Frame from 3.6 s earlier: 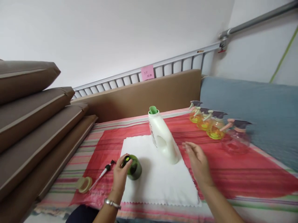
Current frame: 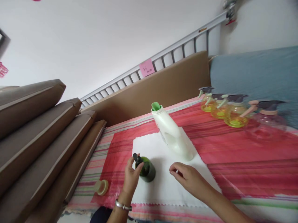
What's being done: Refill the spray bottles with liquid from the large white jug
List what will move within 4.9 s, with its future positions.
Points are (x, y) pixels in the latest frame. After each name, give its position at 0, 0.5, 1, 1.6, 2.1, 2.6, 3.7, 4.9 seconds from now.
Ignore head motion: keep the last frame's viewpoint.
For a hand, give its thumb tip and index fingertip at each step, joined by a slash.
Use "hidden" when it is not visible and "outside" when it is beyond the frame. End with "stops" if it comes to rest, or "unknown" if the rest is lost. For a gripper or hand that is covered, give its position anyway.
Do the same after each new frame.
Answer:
dark green bottle: (147, 169) (147, 169) (146, 169) (151, 165) (163, 165) (162, 168) (162, 169) (161, 175)
black pump head with tube: (138, 160) (137, 160) (138, 160) (131, 153) (142, 153) (140, 155) (142, 153) (143, 156)
left hand: (142, 163)/(139, 155) (142, 163)/(138, 155) (150, 174)/(138, 159) (153, 173)/(138, 152) (145, 157)/(139, 148) (144, 157)/(141, 150) (146, 158)/(143, 147) (146, 161)/(148, 151)
right hand: (172, 170)/(172, 175) (173, 172)/(173, 176) (172, 174)/(172, 178) (167, 166)/(160, 156) (177, 168)/(167, 151) (176, 169)/(165, 157) (173, 166)/(164, 158) (170, 163)/(155, 173)

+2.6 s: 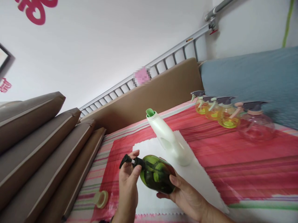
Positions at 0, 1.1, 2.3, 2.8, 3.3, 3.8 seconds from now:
dark green bottle: (157, 174) (157, 175) (158, 182) (157, 177) (157, 178) (158, 181)
black pump head with tube: (133, 162) (136, 160) (138, 163) (139, 159) (137, 160) (137, 163)
left hand: (138, 164)/(136, 157) (141, 165)/(139, 154) (141, 168)/(143, 158) (137, 163)/(137, 156) (140, 166)/(140, 154) (141, 169)/(144, 160)
right hand: (171, 174)/(161, 162) (168, 172)/(160, 164) (166, 168)/(152, 179) (168, 167)/(155, 171) (168, 167)/(154, 172) (166, 168)/(153, 183)

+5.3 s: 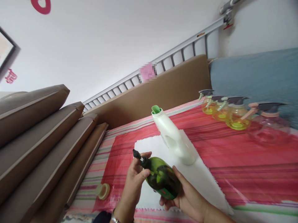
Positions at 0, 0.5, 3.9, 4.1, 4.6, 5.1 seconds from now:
dark green bottle: (162, 178) (163, 177) outside outside outside outside
black pump head with tube: (142, 159) (142, 158) outside outside outside outside
left hand: (148, 168)/(147, 155) (148, 165)/(146, 156) (148, 187)/(147, 177) stops
right hand: (171, 165)/(157, 178) (172, 165)/(157, 175) outside/(297, 120) outside (230, 181)/(222, 170) (175, 139)/(176, 138)

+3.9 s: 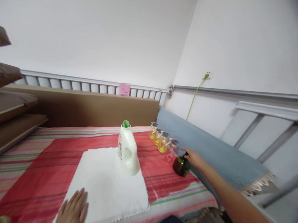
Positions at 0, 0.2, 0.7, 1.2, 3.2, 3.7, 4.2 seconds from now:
large white jug: (128, 149) (128, 149) (128, 149) (127, 152) (107, 150) stops
right hand: (182, 153)/(181, 151) (184, 151)/(183, 148) (155, 184)/(152, 177) (131, 152)/(132, 152) unknown

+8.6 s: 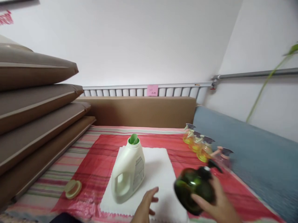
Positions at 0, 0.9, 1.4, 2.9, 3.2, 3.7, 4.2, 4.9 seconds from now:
black pump head with tube: hidden (142, 198) (123, 216) (121, 209) (127, 204) (125, 206) (121, 201) (100, 200)

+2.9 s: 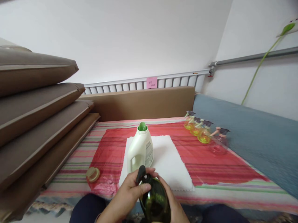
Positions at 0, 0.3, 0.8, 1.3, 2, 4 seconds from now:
dark green bottle: (155, 201) (156, 200) (156, 198) (154, 199) (154, 200) (176, 176)
black pump head with tube: (143, 176) (147, 173) (146, 174) (142, 171) (128, 169) (131, 155)
left hand: (153, 185)/(153, 170) (154, 185)/(153, 167) (153, 188)/(154, 169) (150, 184)/(148, 170) (138, 175)/(135, 165) (135, 156)/(132, 145)
right hand: (154, 222)/(156, 176) (154, 220)/(157, 176) (154, 205)/(157, 176) (152, 210)/(155, 176) (156, 222)/(156, 179) (178, 183)/(182, 158)

